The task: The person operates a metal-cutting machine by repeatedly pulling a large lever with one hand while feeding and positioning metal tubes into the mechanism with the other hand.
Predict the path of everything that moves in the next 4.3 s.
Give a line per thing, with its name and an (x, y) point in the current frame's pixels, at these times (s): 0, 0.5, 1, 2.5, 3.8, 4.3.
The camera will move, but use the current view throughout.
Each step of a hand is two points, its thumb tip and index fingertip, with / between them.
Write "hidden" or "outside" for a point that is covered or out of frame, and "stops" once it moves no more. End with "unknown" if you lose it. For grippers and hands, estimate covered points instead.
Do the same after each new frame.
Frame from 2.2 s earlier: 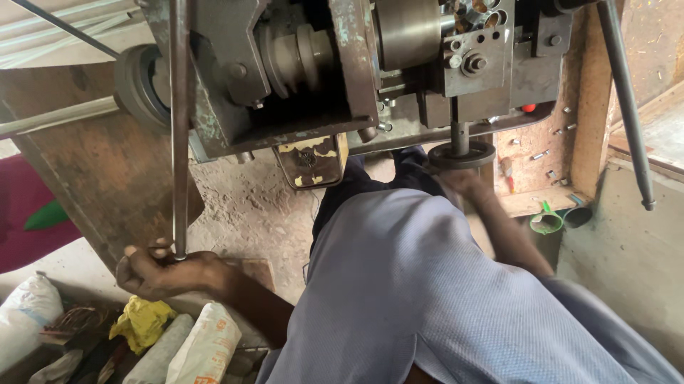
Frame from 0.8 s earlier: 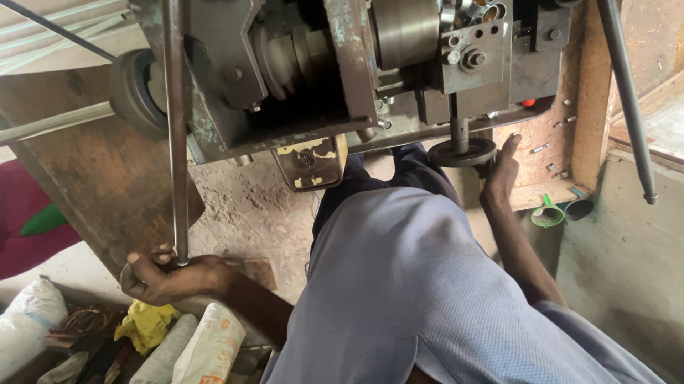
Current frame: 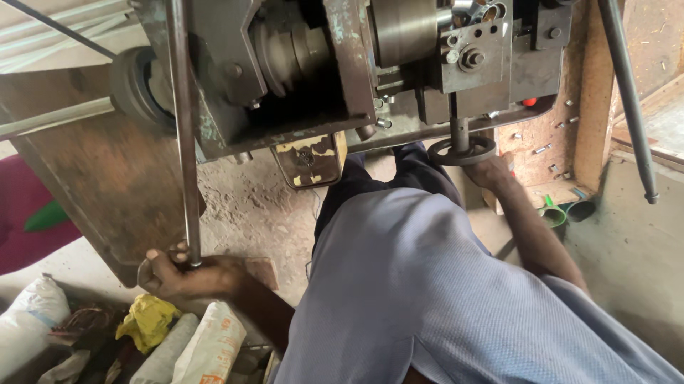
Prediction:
long steel lever: (185, 121) (179, 116) (178, 115) (369, 75) (241, 42) (185, 76)
dark metal handwheel: (462, 150) (464, 152) (465, 152) (511, 238) (448, 139) (448, 139)
left hand: (153, 255)/(151, 259) (134, 253)/(139, 260) (134, 252)/(140, 259) (254, 150)/(245, 153) (250, 152)/(233, 128) (242, 195)/(211, 186)
right hand: (454, 154)/(453, 148) (482, 158)/(478, 145) (517, 135)/(481, 149) (502, 252)/(499, 243) (528, 84)/(558, 58) (483, 38)/outside

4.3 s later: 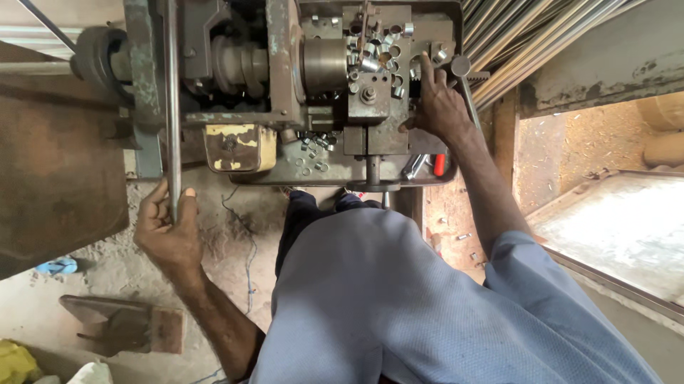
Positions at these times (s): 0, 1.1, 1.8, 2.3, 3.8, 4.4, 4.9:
long steel lever: (173, 91) (178, 88) (181, 100) (185, 104) stops
pile of cut metal rings: (381, 53) (346, 49) (338, 53) (349, 50) (316, 41) (315, 41) hidden
left hand: (188, 194)/(164, 180) (193, 194)/(181, 193) (194, 192)/(184, 193) (195, 194)/(187, 197) stops
right hand: (408, 127)/(429, 55) (399, 83)/(395, 30) (406, 82)/(390, 44) (390, 73)/(392, 41) (373, 68)/(368, 64) (372, 62)/(363, 59) (411, 3)/(413, 15)

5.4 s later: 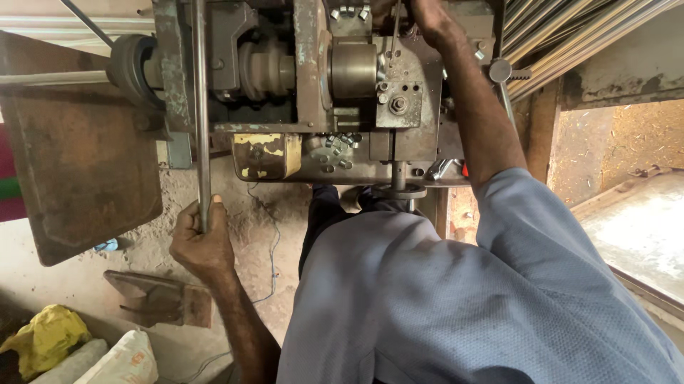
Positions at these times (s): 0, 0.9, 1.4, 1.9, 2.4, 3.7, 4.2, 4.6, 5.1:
long steel lever: (201, 96) (199, 95) (194, 93) (196, 90) (192, 89) (201, 98) (208, 98) (209, 95) (240, 98)
left hand: (217, 202)/(206, 202) (216, 201)/(205, 201) (213, 200)/(207, 205) (212, 199)/(205, 203) (213, 199)/(204, 200) (215, 197)/(206, 201) (218, 192)/(208, 193) (217, 206)/(209, 202) (250, 194)/(237, 175)
right hand: (404, 7)/(417, 13) (417, 37)/(452, 26) (425, 84)/(450, 73) (441, 96)/(448, 88) (503, 116)/(508, 112) (516, 73)/(498, 66) (445, 135)/(448, 128) (356, 143)/(344, 123) (363, 91)/(370, 76)

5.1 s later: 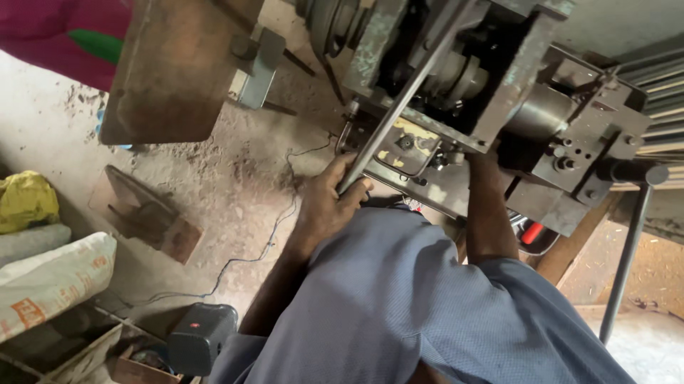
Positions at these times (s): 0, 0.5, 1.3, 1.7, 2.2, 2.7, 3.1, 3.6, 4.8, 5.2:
long steel lever: (411, 87) (408, 82) (423, 104) (344, 95) (314, 100) (339, 78) (316, 51) (306, 61) stops
dark metal handwheel: (490, 233) (490, 233) (490, 233) (490, 233) (465, 205) (466, 227) (471, 233) (473, 238) (480, 236) (497, 226)
left hand: (369, 180)/(361, 155) (370, 182)/(366, 150) (380, 214)/(387, 159) (330, 215)/(332, 158) (313, 227)/(308, 178) (227, 173)/(252, 175) (174, 138)/(185, 119) (160, 131)/(185, 129) (177, 112)/(192, 110) (177, 110)/(190, 107)
right hand: (460, 120)/(473, 111) (468, 123)/(471, 116) (446, 251)/(450, 241) (450, 269)/(458, 260) (449, 211)/(462, 211) (428, 222)/(430, 217) (430, 231)/(431, 222) (428, 229)/(435, 230) (465, 259)/(467, 252) (476, 245)/(454, 251)

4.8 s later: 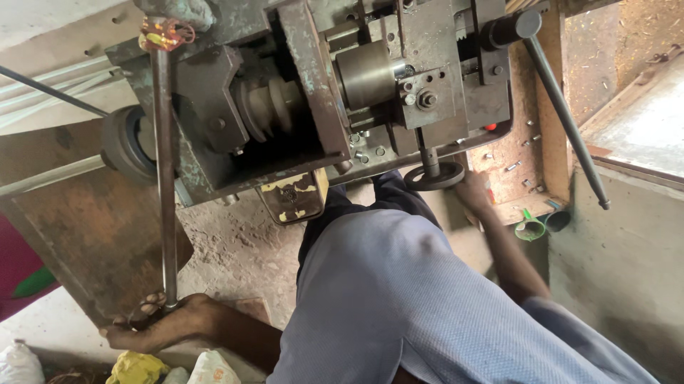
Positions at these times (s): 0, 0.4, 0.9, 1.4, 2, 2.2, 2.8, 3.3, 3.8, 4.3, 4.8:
left hand: (104, 332)/(118, 311) (103, 331)/(114, 310) (108, 329)/(120, 310) (114, 330)/(109, 309) (110, 330)/(110, 308) (113, 329)/(115, 308) (123, 332)/(124, 312) (102, 335)/(117, 314) stops
right hand: (449, 182)/(446, 173) (442, 176)/(431, 189) (482, 161)/(458, 181) (485, 159)/(461, 181) (484, 158)/(458, 182) (449, 174)/(439, 196) (400, 191)/(404, 185) (411, 197)/(411, 194) (436, 187)/(429, 193) (477, 159)/(461, 176) (441, 177)/(433, 194)

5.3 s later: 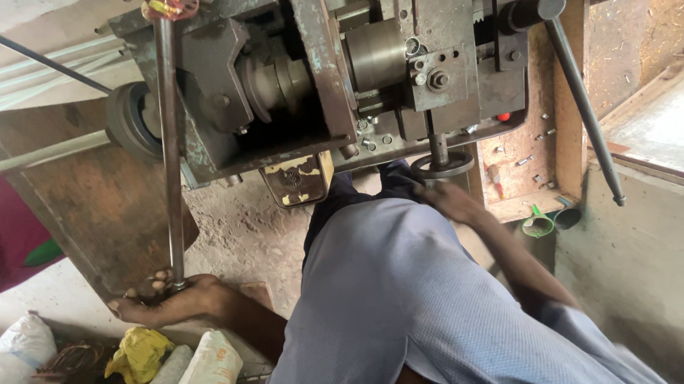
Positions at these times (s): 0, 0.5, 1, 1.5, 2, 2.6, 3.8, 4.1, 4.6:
left hand: (119, 306)/(132, 294) (111, 305)/(123, 283) (117, 303)/(132, 289) (112, 302)/(126, 290) (119, 298)/(136, 288) stops
right hand: (427, 186)/(428, 184) (426, 188)/(427, 187) (469, 163)/(453, 179) (496, 151)/(472, 180) (472, 165)/(456, 185) (415, 180)/(413, 176) (497, 148)/(471, 177) (496, 147)/(471, 176) (420, 177)/(422, 181)

